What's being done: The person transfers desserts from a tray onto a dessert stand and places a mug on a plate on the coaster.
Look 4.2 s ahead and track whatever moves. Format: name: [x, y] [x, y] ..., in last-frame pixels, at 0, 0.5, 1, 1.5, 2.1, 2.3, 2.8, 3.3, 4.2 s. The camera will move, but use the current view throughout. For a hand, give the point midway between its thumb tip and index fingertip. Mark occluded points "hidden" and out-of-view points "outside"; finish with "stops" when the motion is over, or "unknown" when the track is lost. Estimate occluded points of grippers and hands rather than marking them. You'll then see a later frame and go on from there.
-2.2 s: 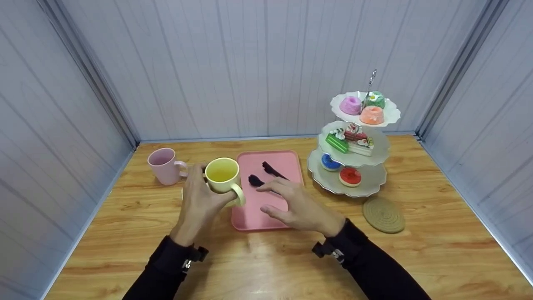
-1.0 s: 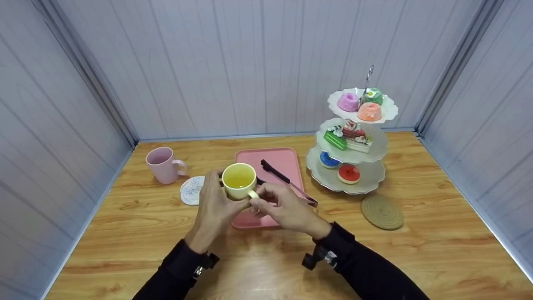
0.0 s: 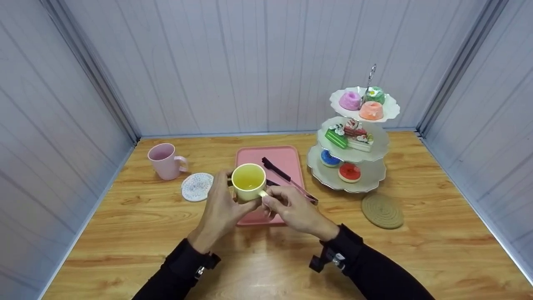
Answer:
yellow mug: [249, 182] [259, 185] [270, 185] [282, 185] [297, 181] [302, 180] [316, 180] [333, 180] [367, 187]
left hand: [248, 186] [254, 188] [250, 188] [238, 186] [217, 183] [212, 183] [197, 182] [195, 184] [195, 187]
right hand: [259, 202] [272, 201] [283, 198] [295, 197] [310, 193] [316, 192] [330, 190] [348, 191] [388, 197]

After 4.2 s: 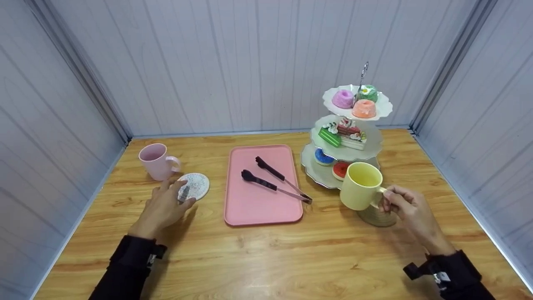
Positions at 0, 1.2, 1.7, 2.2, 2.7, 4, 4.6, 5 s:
yellow mug: [361, 186] [381, 195] stops
white speckled coaster: [192, 187] [192, 187] [192, 190] [193, 194] [193, 196] [196, 203] [197, 207] [199, 214]
left hand: [188, 188] [188, 195] [186, 196] [185, 199] [184, 201] [190, 208] [190, 212] [195, 214]
right hand: [381, 195] [405, 199] [406, 202] [403, 196] [402, 187] [377, 169] [356, 177] [341, 182]

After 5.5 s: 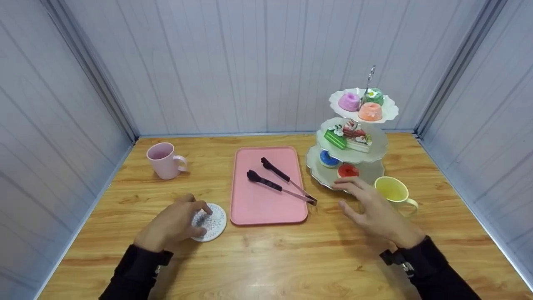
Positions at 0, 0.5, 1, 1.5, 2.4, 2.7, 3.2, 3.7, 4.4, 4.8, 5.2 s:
white speckled coaster: [207, 222] [214, 232] [219, 239] [234, 247] [262, 247] [270, 246] [283, 246] [297, 244] [314, 242] [323, 237] [331, 231]
left hand: [204, 223] [211, 232] [217, 238] [229, 244] [256, 248] [263, 247] [275, 248] [287, 249] [301, 254] [311, 252] [320, 248]
right hand: [333, 194] [320, 202] [311, 213] [300, 225] [288, 236] [286, 240] [289, 247] [298, 243] [315, 241] [325, 236] [332, 229]

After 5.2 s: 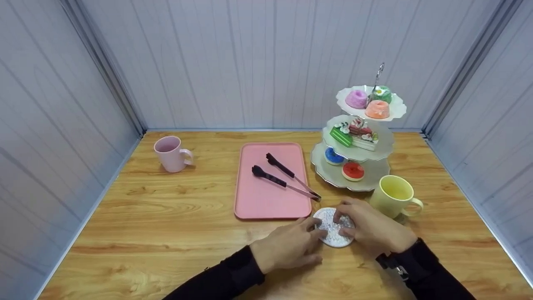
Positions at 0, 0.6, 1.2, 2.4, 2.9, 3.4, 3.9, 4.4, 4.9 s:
white speckled coaster: [334, 227] [338, 217] [340, 211] stops
left hand: [323, 244] [328, 235] [331, 230] [313, 225] [287, 203] [254, 184] [226, 170] [200, 163] [180, 157]
right hand: [335, 226] [340, 218] [342, 212] [341, 210] [336, 200] [330, 193] [322, 188] [316, 186] [312, 184]

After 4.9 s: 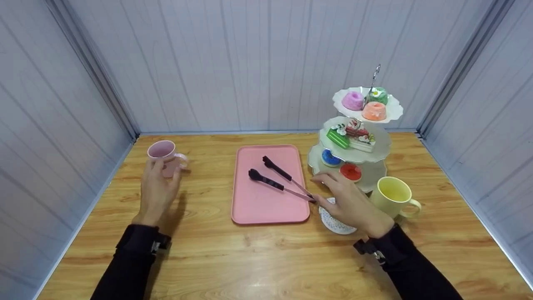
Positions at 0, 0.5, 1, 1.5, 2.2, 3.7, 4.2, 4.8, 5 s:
pink mug: [164, 158] [164, 158] [164, 157] [164, 157] [164, 158] [177, 168] [195, 164] [211, 165] [217, 165]
left hand: [174, 163] [157, 160] [155, 158] [159, 153] [159, 154] [175, 164] [193, 159] [209, 162] [216, 163]
right hand: [310, 187] [302, 185] [293, 183] [285, 183] [275, 184] [259, 199] [260, 193] [263, 187] [264, 185]

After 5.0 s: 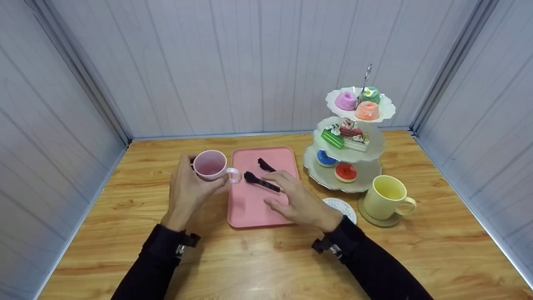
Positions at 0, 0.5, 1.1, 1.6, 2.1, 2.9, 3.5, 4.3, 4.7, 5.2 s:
pink mug: [212, 169] [227, 174] [239, 179] [248, 184] [252, 187] [260, 189] [268, 191] [288, 191] [299, 191] [312, 192]
left hand: [211, 167] [226, 172] [239, 178] [247, 185] [252, 187] [259, 189] [264, 189] [245, 188] [235, 188] [219, 190]
right hand: [260, 188] [260, 186] [258, 191] [261, 195] [262, 199] [274, 199] [282, 199] [304, 197] [318, 197] [330, 197]

